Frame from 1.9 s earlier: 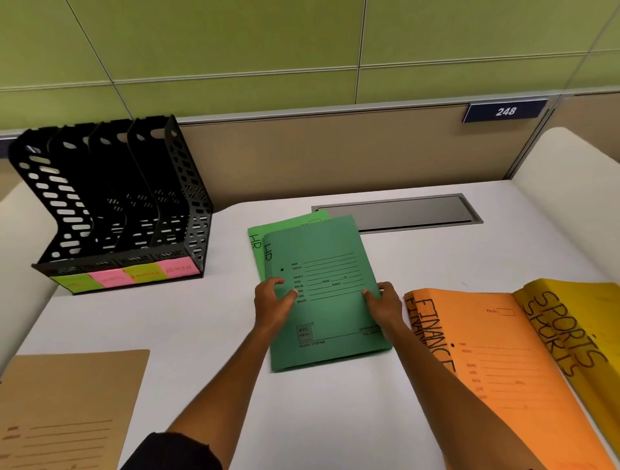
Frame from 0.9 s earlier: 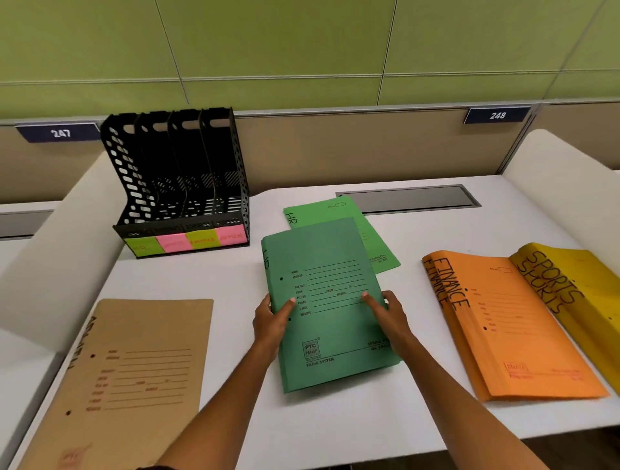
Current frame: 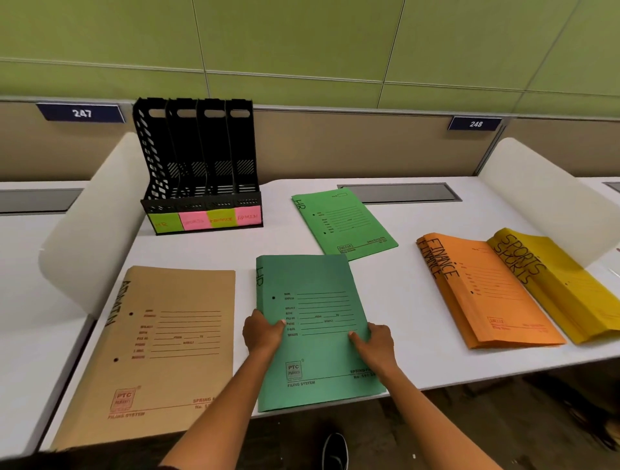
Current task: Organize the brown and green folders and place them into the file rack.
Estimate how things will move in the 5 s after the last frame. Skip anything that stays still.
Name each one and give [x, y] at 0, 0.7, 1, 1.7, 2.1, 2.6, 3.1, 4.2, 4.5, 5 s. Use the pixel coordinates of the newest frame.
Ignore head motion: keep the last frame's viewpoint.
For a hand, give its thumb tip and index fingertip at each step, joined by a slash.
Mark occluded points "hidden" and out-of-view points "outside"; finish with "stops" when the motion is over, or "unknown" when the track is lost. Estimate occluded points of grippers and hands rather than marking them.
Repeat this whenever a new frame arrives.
dark green HR folder: [315, 328] [315, 331] [305, 350] stops
light green HR folder: [342, 224] [342, 224] [342, 224] [342, 224] [346, 222] [357, 206] [357, 224] [322, 306] [318, 322] [318, 317]
left hand: [284, 322]/[269, 316] [281, 316]/[272, 306] [303, 284]/[293, 274] [337, 246]/[323, 240] [341, 238]/[325, 230] [356, 221]/[347, 212] [344, 261]/[338, 241] [285, 370]/[278, 336] [282, 376]/[273, 356] [277, 345]/[247, 331]
right hand: [351, 332]/[357, 329] [362, 327]/[363, 317] [382, 291]/[385, 283] [389, 244]/[400, 235] [386, 239]/[394, 233] [393, 234]/[398, 233] [395, 254]/[398, 249] [374, 349]/[377, 333] [376, 360]/[373, 347] [363, 331]/[370, 317]

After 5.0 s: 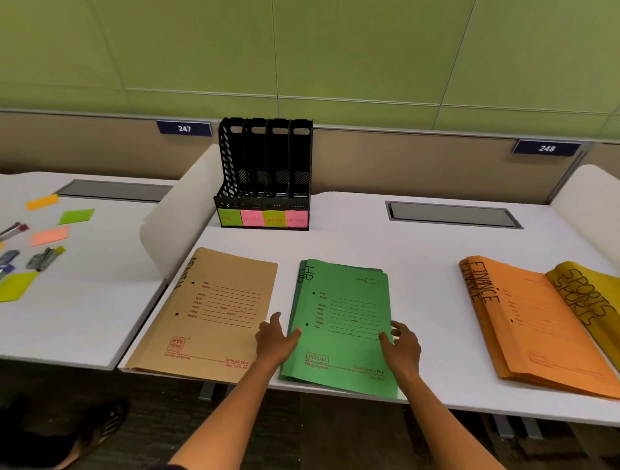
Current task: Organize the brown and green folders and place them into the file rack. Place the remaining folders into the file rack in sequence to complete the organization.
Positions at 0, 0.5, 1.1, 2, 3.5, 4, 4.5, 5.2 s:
brown ADMIN folder: [213, 310] [213, 310] [213, 310] [243, 287] [314, 119] [326, 105] [328, 102] [308, 118]
left hand: [300, 328]/[277, 313] [248, 330]/[224, 318] [177, 327]/[156, 315] [196, 293]/[184, 279] [298, 176]/[284, 153] [315, 168]/[301, 141] [294, 203]/[286, 180] [263, 206]/[274, 200]
right hand: [382, 333]/[391, 323] [320, 318]/[332, 303] [236, 320]/[254, 307] [227, 288]/[249, 286] [293, 131]/[303, 118] [314, 107]/[323, 98] [324, 106]/[333, 95] [303, 134]/[308, 125]

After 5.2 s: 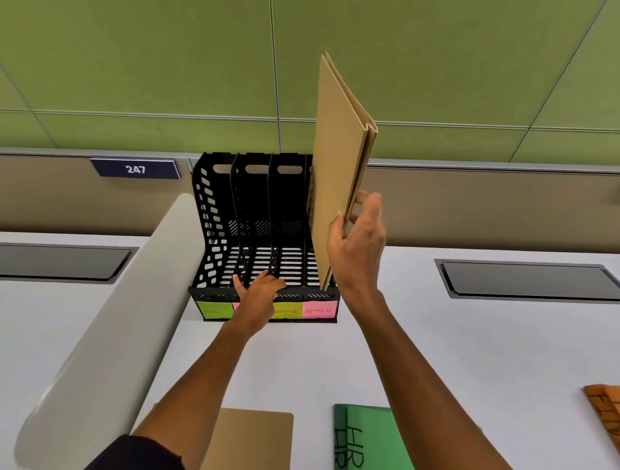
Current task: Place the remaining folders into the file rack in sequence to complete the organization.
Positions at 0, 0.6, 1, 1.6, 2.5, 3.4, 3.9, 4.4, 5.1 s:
brown ADMIN folder: [339, 170] [335, 172] [333, 169] [330, 179] [305, 223] [285, 240] stops
brown ADMIN folder: [247, 441] [247, 441] [247, 441] [247, 441] [247, 441] [247, 441] [247, 441] [247, 441] [272, 446]
left hand: [263, 299]/[281, 287] [321, 301]/[304, 287] [321, 282]/[317, 273] [318, 278]/[312, 269] [294, 292]/[287, 268] [250, 338]/[233, 306] [169, 462]/[155, 419] outside outside
right hand: [340, 213]/[353, 198] [337, 206]/[351, 194] [329, 202]/[365, 130] [328, 157]/[343, 137] [278, 212]/[299, 198] [311, 251]/[316, 242] [244, 439]/[259, 414] outside outside

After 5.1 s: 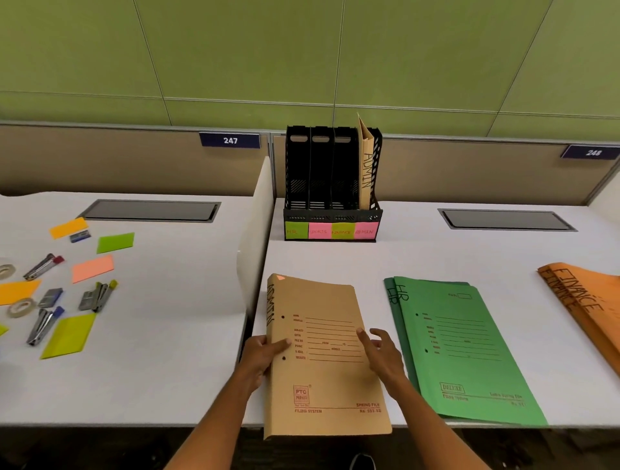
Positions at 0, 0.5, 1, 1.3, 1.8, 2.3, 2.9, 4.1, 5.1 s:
brown ADMIN folder: [323, 351] [332, 305] [363, 194] [389, 193] [419, 164] [418, 147] [395, 130] [372, 173] [380, 165]
left hand: [293, 346]/[286, 343] [306, 294]/[303, 289] [351, 240]/[340, 227] [378, 236]/[363, 215] [421, 198]/[403, 175] [382, 185]/[374, 172] [351, 221]/[345, 200] [349, 225]/[344, 203] [381, 272]/[368, 246]
right hand: [358, 329]/[369, 330] [361, 285]/[374, 278] [356, 157]/[373, 118] [393, 146]/[399, 119] [422, 122]/[425, 90] [444, 87]/[442, 54] [421, 79]/[418, 48] [377, 158]/[377, 133] [409, 258]/[423, 233]

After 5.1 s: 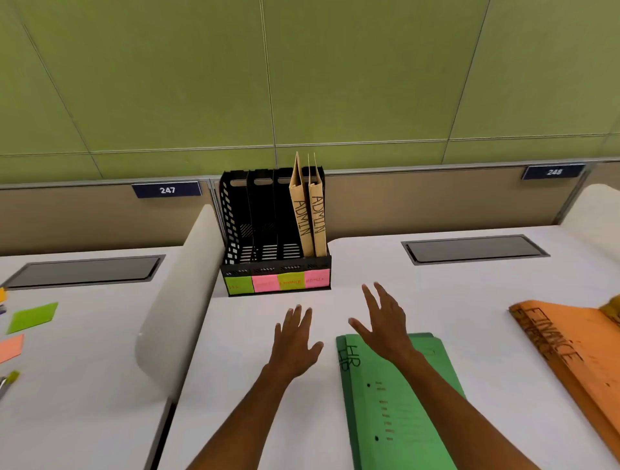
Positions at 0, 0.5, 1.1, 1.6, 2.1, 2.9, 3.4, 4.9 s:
light green HR folder: [402, 407] [402, 407] [402, 407] [397, 402] [406, 311] [385, 281] [321, 271] [227, 184]
left hand: [320, 339]/[307, 306] [353, 436]/[334, 392] [388, 454]/[362, 448] [421, 445]/[397, 427] [446, 383]/[433, 375] [418, 378]/[410, 368] [361, 366]/[342, 342] [232, 283]/[217, 259]
right hand: [351, 319]/[366, 286] [405, 421]/[429, 384] [462, 445]/[475, 417] [479, 431]/[484, 407] [484, 293]/[487, 256] [458, 256]/[470, 236] [373, 262]/[384, 239] [198, 150]/[204, 134]

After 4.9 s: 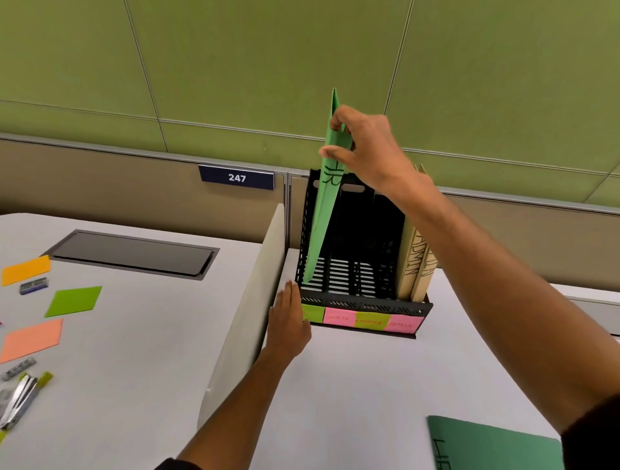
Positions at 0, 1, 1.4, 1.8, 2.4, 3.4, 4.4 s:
dark green HR folder: [494, 449] [494, 449] [494, 449] [494, 449] [494, 449] outside outside
light green HR folder: [325, 194] [303, 235] [308, 229] stops
left hand: [306, 316]/[291, 281] [303, 313]/[290, 280] [313, 321]/[294, 288] [350, 387]/[336, 353] outside outside outside
right hand: [322, 153]/[332, 131] [293, 218]/[302, 200] [332, 237]/[345, 216] [420, 364]/[430, 350] outside outside outside

